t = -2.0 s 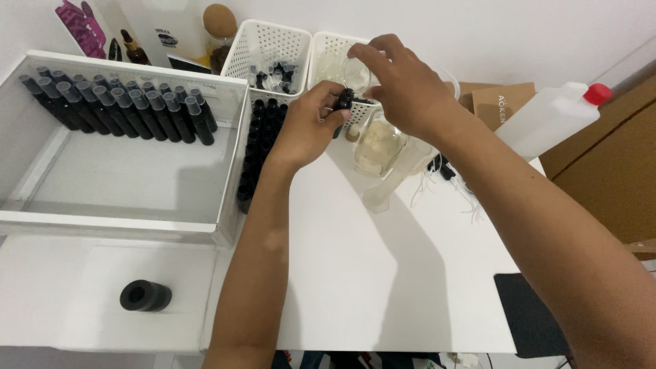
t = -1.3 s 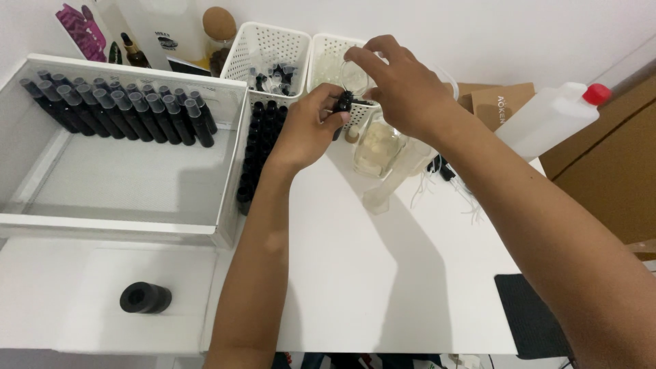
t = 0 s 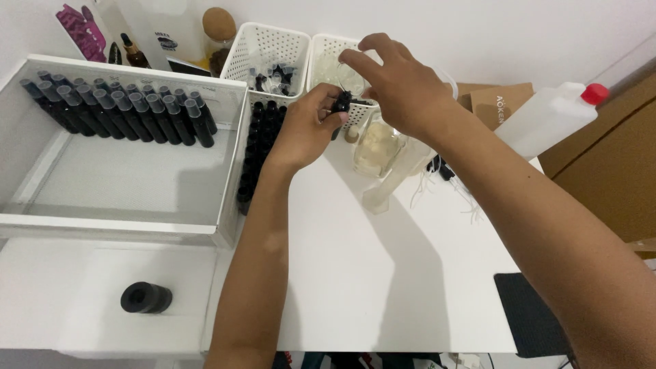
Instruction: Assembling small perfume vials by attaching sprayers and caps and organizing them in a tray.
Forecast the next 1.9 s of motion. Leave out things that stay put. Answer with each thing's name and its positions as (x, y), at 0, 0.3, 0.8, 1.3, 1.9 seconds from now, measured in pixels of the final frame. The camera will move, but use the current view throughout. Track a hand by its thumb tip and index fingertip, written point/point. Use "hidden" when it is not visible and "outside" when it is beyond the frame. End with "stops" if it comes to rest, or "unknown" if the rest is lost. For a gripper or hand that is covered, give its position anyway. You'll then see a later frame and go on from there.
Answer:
right hand: (389, 93)/(348, 62) (384, 90)/(346, 64) (384, 90)/(344, 63) (390, 85)/(343, 66) (393, 83)/(336, 67)

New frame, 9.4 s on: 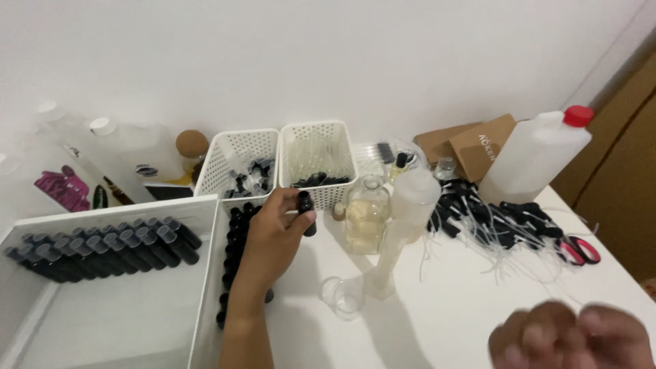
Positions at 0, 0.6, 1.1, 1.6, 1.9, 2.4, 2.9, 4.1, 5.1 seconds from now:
black perfume vial: (306, 213) (308, 215) (310, 215) (316, 212) (307, 208) (302, 204) (315, 208) (325, 212) (305, 194)
black sprayer with dip tube: hidden hidden hidden (566, 137) (379, 187) (359, 187) (362, 183) (356, 196) (321, 168)
left hand: (311, 212)/(306, 198) (314, 216)/(306, 200) (316, 217)/(309, 202) (322, 214)/(317, 200) (314, 210)/(309, 192) (313, 210)/(310, 193) (330, 206)/(332, 190) (344, 207)/(343, 192) (316, 182)/(320, 175)

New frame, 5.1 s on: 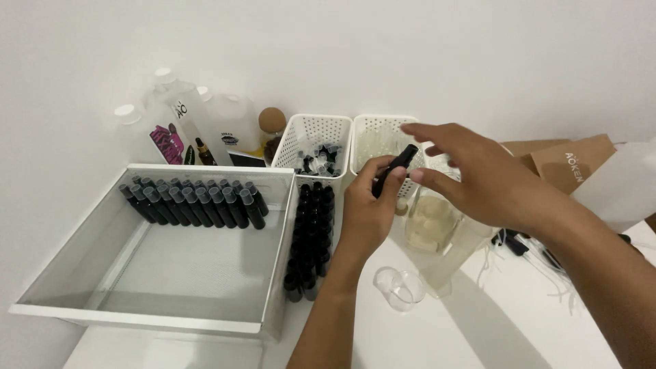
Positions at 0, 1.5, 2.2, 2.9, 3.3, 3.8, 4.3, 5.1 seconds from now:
black perfume vial: (385, 178) (386, 178) (397, 190) (367, 168) (378, 166) (387, 173) (386, 172) (392, 169)
black sprayer with dip tube: (407, 155) (406, 150) (402, 143) (377, 127) (371, 130) (382, 134) (383, 133) (388, 125)
left hand: (400, 168)/(403, 162) (401, 168)/(397, 157) (390, 162)/(402, 160) (379, 160)/(377, 143) (389, 165)/(388, 143) (324, 154)/(318, 151) (303, 155)/(303, 151) (332, 134)/(327, 126)
right hand: (416, 173)/(406, 133) (407, 156)/(410, 156) (387, 139)/(375, 161) (373, 135)/(359, 129) (385, 189)/(370, 171) (397, 184)/(383, 175) (394, 182)/(380, 177) (401, 183)/(386, 174)

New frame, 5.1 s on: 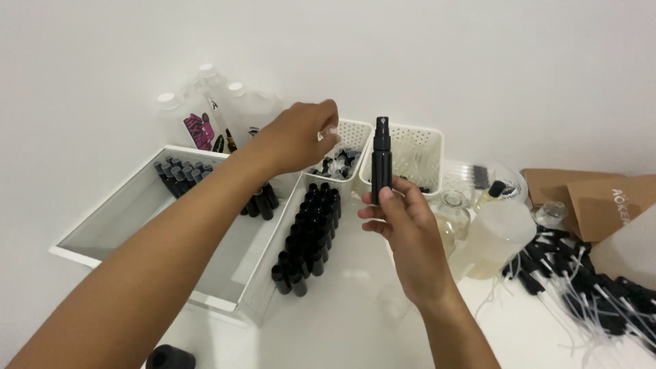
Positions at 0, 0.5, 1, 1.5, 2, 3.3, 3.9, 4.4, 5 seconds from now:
black perfume vial: (381, 177) (354, 187) (369, 184) (365, 185) (343, 183) (270, 201) (264, 205) stops
black sprayer with dip tube: (382, 133) (339, 148) (357, 153) (358, 157) (332, 157) hidden hidden hidden hidden
clear plastic cap: (328, 134) (328, 129) (352, 141) (356, 145) (328, 147) hidden hidden (253, 186) (253, 186)
plastic graduated cylinder: (436, 279) (436, 279) (436, 279) (436, 279) (436, 279) (436, 279) (436, 279) (426, 262) (392, 252)
left hand: (334, 138)/(330, 129) (319, 119)/(325, 119) (345, 130)/(359, 129) (347, 124)/(370, 150) (321, 132)/(344, 145) (277, 191)/(277, 183) (282, 175)/(283, 158) (399, 333)/(384, 276) (403, 338)/(393, 289)
right hand: (386, 192)/(378, 183) (357, 205)/(355, 190) (378, 198)/(369, 186) (368, 202)/(368, 186) (363, 204)/(390, 191) (447, 215)/(450, 187) (465, 234)/(473, 211) (441, 227)/(436, 228) (396, 216)/(385, 203)

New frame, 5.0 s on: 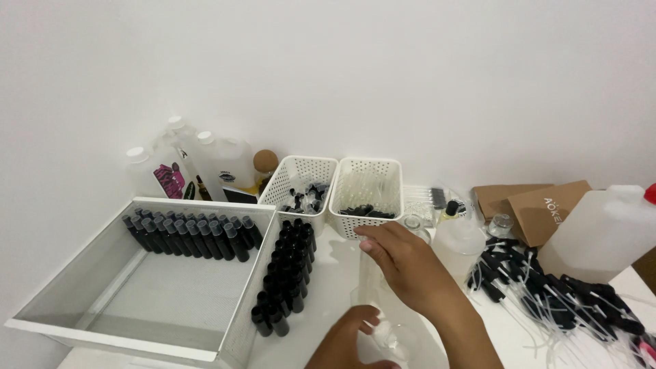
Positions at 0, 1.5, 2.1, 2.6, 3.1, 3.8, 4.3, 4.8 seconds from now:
plastic graduated cylinder: (368, 277) (372, 244) stops
glass bottle of yellowish liquid: (412, 232) (393, 256) (390, 264) (398, 262) (411, 270) (417, 270) (420, 268) (423, 265)
left hand: (390, 362)/(375, 314) (362, 284)/(358, 264) stops
right hand: (367, 243)/(356, 231) (382, 267)/(422, 243) (381, 274)/(422, 237) (380, 264)/(396, 202) (382, 269)/(385, 217) (388, 268)/(384, 214) (390, 267)/(383, 213) (394, 266)/(388, 216)

